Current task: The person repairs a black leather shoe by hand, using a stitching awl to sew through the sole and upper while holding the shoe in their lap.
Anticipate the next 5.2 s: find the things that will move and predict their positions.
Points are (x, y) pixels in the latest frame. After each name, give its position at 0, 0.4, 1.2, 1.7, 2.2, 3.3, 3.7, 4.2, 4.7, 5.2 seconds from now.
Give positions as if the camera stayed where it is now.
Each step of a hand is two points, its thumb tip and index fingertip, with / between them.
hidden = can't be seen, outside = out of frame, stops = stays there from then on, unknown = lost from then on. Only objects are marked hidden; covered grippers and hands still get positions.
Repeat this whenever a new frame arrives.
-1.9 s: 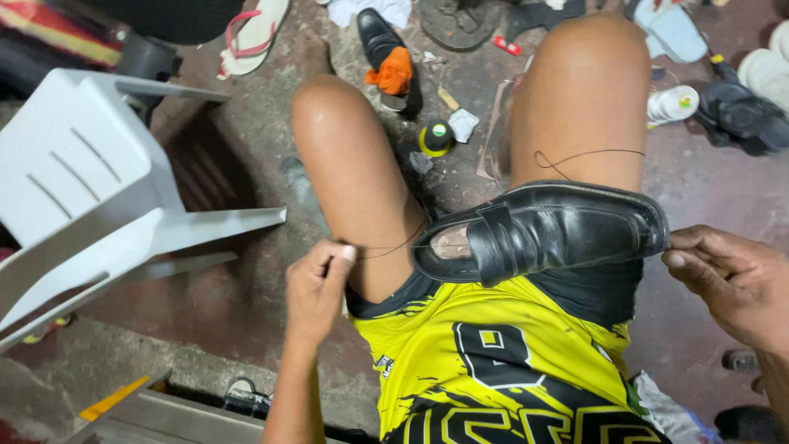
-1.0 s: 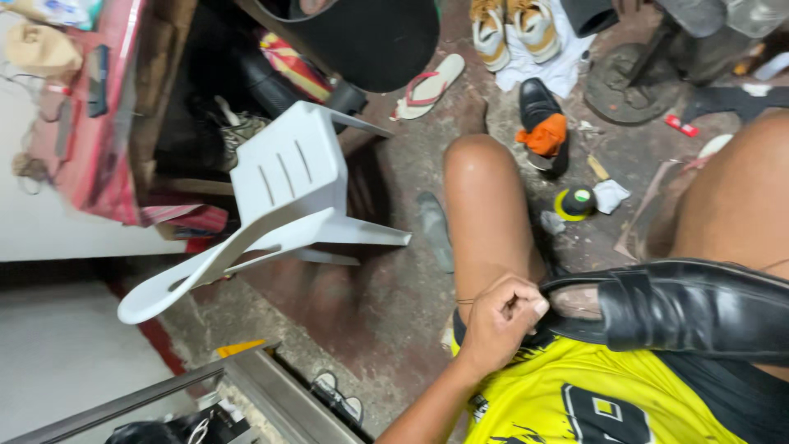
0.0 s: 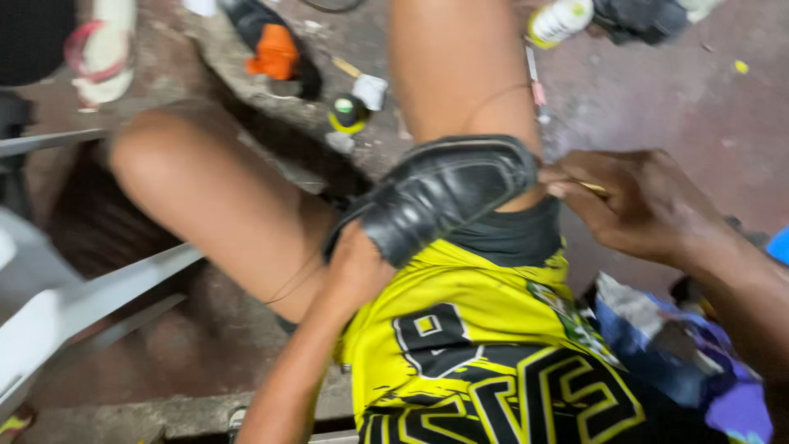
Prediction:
black leather loafer: (432, 197) (412, 187) (412, 191) (406, 191) (405, 189) (416, 182) (411, 181) (424, 186) (429, 182) (483, 165)
wooden-handled stitching awl: (586, 186) (586, 196) hidden hidden (518, 213) (517, 209) (524, 205) (558, 204) (592, 203) (626, 201)
black stitching thread: (293, 281) (493, 94) (495, 128) (501, 136) (499, 132) (500, 128) (496, 124) (498, 118) (500, 111) (539, 200)
left hand: (408, 238)/(416, 209) (395, 230)/(414, 211) (422, 213)/(433, 191) (420, 208)/(432, 188) (420, 206)/(434, 186) (419, 201)/(433, 181) (418, 197)/(432, 179) (408, 211)/(424, 193) (402, 214)/(418, 196) (358, 199)/(349, 185)
right hand: (565, 190)/(556, 174) (553, 207)/(548, 191) (533, 202)/(534, 204) (527, 222)/(533, 218) (524, 219)/(531, 212) (524, 210)/(535, 200) (520, 222)/(521, 206) (534, 217)/(552, 194) (557, 207)/(629, 179) (576, 230)/(646, 206)

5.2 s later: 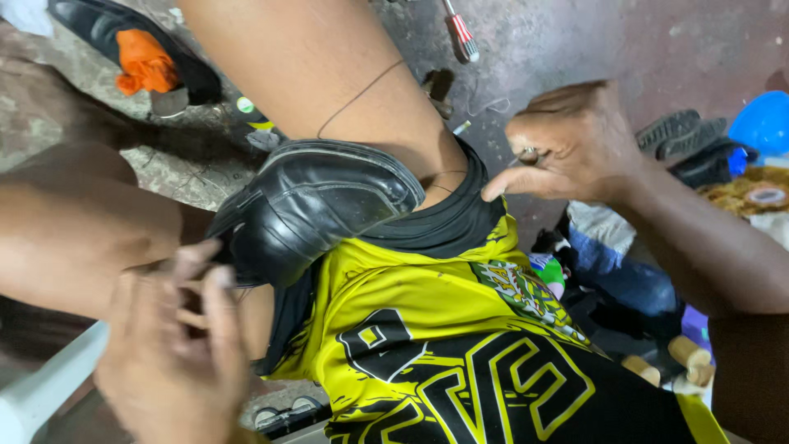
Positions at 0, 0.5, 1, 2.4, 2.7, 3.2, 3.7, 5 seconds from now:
black leather loafer: (314, 207) (314, 207) (316, 158) (306, 216) (303, 212) (287, 223) (327, 212) (306, 203)
wooden-handled stitching awl: (530, 155) (474, 204) (456, 177) (609, 17) (558, 87) (481, 191) (466, 179) (430, 163)
black stitching thread: (441, 179) (477, 227) (407, 194) (520, 85) (560, 65) (472, 220) (446, 223) (212, 326)
left hand: (218, 266)/(203, 254) (450, 213)/(458, 190) (378, 217)/(363, 183) (474, 239)/(452, 133) (472, 230)/(446, 133) (467, 220)/(428, 126) (307, 315)/(236, 300) (156, 353)/(164, 370)
right hand: (489, 200)/(553, 154) (484, 266)/(496, 198) (428, 214)/(439, 208) (556, 82)/(565, 76) (650, 33)/(619, 37) (485, 207)/(460, 161) (437, 224)/(423, 113) (389, 199)/(372, 115)

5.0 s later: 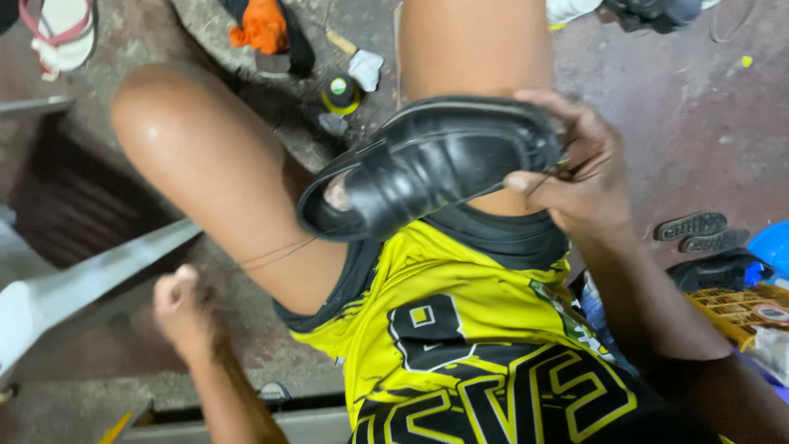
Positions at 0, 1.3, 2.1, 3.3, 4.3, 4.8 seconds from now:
black leather loafer: (432, 163) (396, 180) (389, 181) (411, 183) (483, 175) (442, 209)
wooden-handled stitching awl: (563, 163) (520, 229) (582, 202) hidden (636, 140) (660, 141)
black stitching thread: (274, 255) (278, 261) (516, 201) (293, 267) (299, 245) (562, 144)
left hand: (183, 271)/(185, 290) (357, 200)/(360, 192) (345, 192)/(347, 180) (382, 212)/(392, 198) (485, 257)/(426, 143) (473, 273)/(441, 142)
right hand: (506, 185)/(525, 104) (509, 238)/(513, 171) (557, 211)/(548, 217) (490, 190)/(526, 197) (603, 144)/(604, 164) (679, 105)/(625, 94)

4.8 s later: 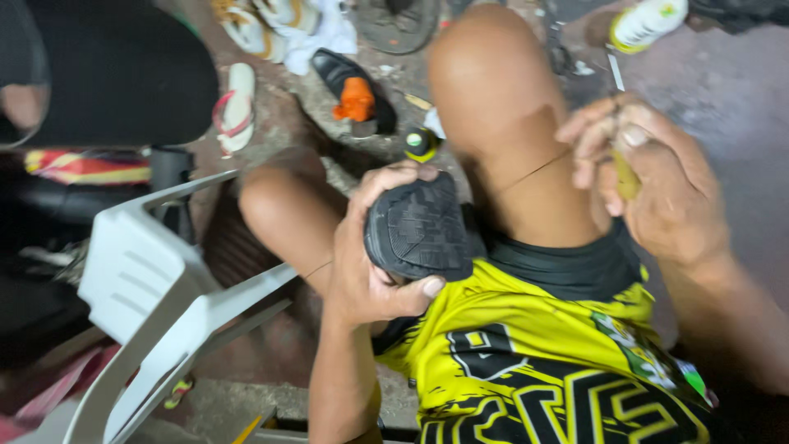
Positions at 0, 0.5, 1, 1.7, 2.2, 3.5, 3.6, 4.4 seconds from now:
black leather loafer: (417, 228) (392, 249) (396, 247) (467, 236) (426, 247) (412, 260) (411, 259) (472, 255)
wooden-handled stitching awl: (621, 163) (449, 265) (417, 276) (501, 256) (432, 278) (416, 289) (417, 289) hidden
black stitching thread: (533, 173) (521, 184) stops
left hand: (447, 279)/(411, 179) (409, 299)/(388, 202) (438, 288)/(392, 203) (506, 289)/(478, 193) (414, 332)/(415, 219) (322, 251)/(398, 260) (323, 253)/(400, 260) (468, 224)/(476, 241)
right hand: (630, 131)/(583, 126) (454, 273)/(427, 256) (447, 283)/(415, 263) (558, 290)/(509, 249) (470, 281)/(435, 271) (462, 296)/(426, 281) (462, 295)/(425, 280) (529, 308)/(491, 269)

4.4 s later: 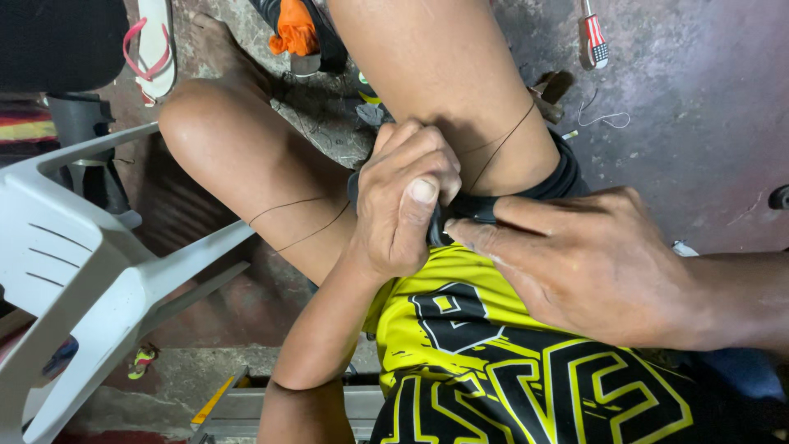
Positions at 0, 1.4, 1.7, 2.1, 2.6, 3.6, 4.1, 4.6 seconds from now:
black leather loafer: (438, 216) (398, 166) (439, 190) (453, 165) (440, 170) (453, 165) (420, 169) (402, 170)
wooden-handled stitching awl: hidden hidden hidden hidden hidden (683, 135) (618, 138) (555, 141)
black stitching thread: (503, 142) (503, 142) (373, 212) (300, 251) (279, 274) (277, 270) (271, 262) (258, 237)
left hand: (430, 180)/(442, 198) (514, 218)/(529, 116) (326, 200)/(294, 142) (281, 271)/(279, 276) (354, 258)/(336, 235) (349, 266)/(338, 262) (359, 216)/(366, 200) (391, 211)/(402, 188)
right hand: (504, 268)/(461, 229) (558, 198)/(565, 199) (576, 215)/(569, 204) (603, 162)/(595, 159) (625, 145)/(615, 140) (652, 139)/(626, 130) (583, 161)/(561, 145) (592, 160)/(562, 138)

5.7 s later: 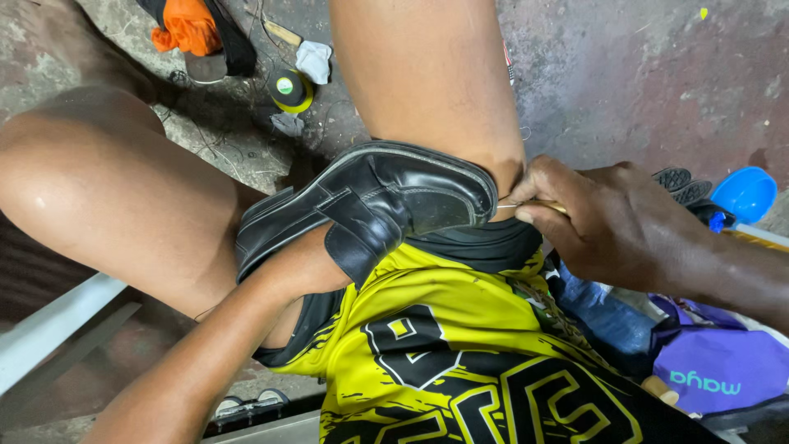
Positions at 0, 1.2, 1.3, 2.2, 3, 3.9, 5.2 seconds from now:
black leather loafer: (370, 207) (379, 208) (377, 206) (377, 202) (391, 203) (385, 208) (449, 231)
wooden-handled stitching awl: (540, 206) (534, 211) (536, 208) (521, 211) (535, 194) hidden (566, 201)
black stitching thread: (205, 313) (217, 306) (217, 303) hidden (245, 315) (531, 191) (310, 325)
left hand: (396, 223)/(407, 182) (391, 225)/(404, 185) (391, 226)/(405, 187) (382, 222)/(398, 191) (374, 240)/(392, 214) (365, 245)/(386, 223) (602, 262)/(642, 225)
right hand: (535, 218)/(531, 196) (527, 221)/(540, 204) (528, 218)/(533, 198) (508, 219)/(519, 199) (522, 220)/(569, 196) (570, 184)/(605, 175) (532, 216)/(530, 206)

